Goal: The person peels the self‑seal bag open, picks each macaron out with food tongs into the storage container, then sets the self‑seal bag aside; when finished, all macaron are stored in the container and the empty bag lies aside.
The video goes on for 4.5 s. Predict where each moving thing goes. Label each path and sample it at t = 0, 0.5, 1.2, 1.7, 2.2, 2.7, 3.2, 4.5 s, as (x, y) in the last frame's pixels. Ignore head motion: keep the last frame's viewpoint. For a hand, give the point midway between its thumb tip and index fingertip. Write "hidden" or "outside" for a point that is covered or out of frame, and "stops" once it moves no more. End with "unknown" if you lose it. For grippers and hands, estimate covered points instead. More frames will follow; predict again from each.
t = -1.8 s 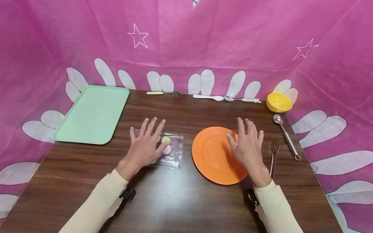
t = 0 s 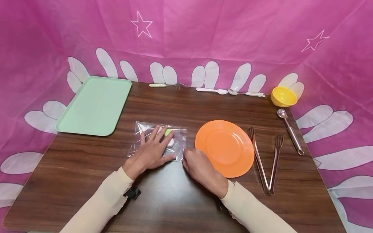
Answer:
thin peel-off seal strip: hidden hidden hidden hidden (186, 152) (190, 147) (191, 137) (198, 123)
right hand: (188, 161) (189, 162) (189, 163) (189, 163) (195, 156) (201, 148) (206, 136) (224, 121)

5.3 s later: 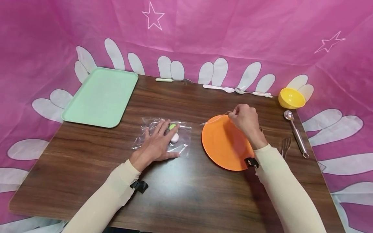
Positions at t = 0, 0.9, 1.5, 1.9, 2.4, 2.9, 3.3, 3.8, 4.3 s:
thin peel-off seal strip: (215, 118) (209, 190) (220, 188) stops
metal food tongs: (284, 151) (284, 151) (284, 151) (284, 151) (284, 151) (284, 151) (283, 160) (279, 157) (288, 157)
right hand: (238, 116) (229, 211) (250, 201) (243, 189) (235, 186) (271, 170) (280, 167) (280, 172) (287, 178)

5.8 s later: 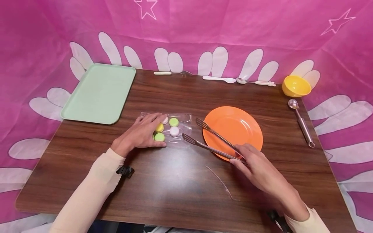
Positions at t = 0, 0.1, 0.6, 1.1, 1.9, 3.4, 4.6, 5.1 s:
metal food tongs: (217, 144) (216, 143) (209, 143) (203, 143) (202, 142) (205, 145) (249, 137) (254, 137)
pale pink macaron: (174, 131) (174, 131) (174, 131) (174, 131) (174, 131) (179, 131) (226, 115) (233, 115)
right hand: (236, 157) (235, 157) (229, 156) (224, 157) (222, 156) (225, 160) (266, 152) (270, 152)

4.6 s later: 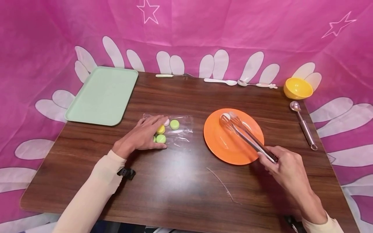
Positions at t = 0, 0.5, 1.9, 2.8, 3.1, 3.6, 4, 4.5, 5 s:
metal food tongs: (249, 138) (254, 139) (233, 143) (214, 145) (214, 143) (211, 145) (204, 143) stops
right hand: (266, 154) (271, 154) (250, 160) (232, 158) (232, 157) (230, 160) (221, 156) stops

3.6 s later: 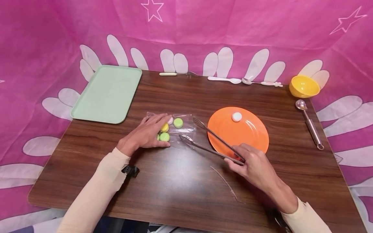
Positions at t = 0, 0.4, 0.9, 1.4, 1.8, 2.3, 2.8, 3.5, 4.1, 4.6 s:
metal food tongs: (214, 144) (207, 142) (208, 142) (208, 141) (202, 139) (200, 137) (200, 137) (206, 140) (201, 138) (209, 140)
right hand: (234, 159) (224, 154) (225, 152) (225, 153) (220, 150) (217, 150) (218, 151) (223, 152) (219, 152) (226, 153)

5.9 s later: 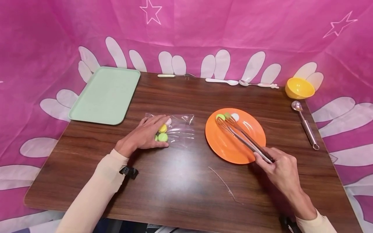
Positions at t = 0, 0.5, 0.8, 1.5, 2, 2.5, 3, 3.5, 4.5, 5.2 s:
metal food tongs: (246, 139) (248, 139) (245, 139) (226, 143) (217, 144) (214, 144) (209, 144) (203, 141) (199, 142) (198, 142)
right hand: (263, 155) (264, 154) (263, 155) (242, 158) (234, 158) (232, 158) (228, 157) (221, 154) (219, 152) (216, 152)

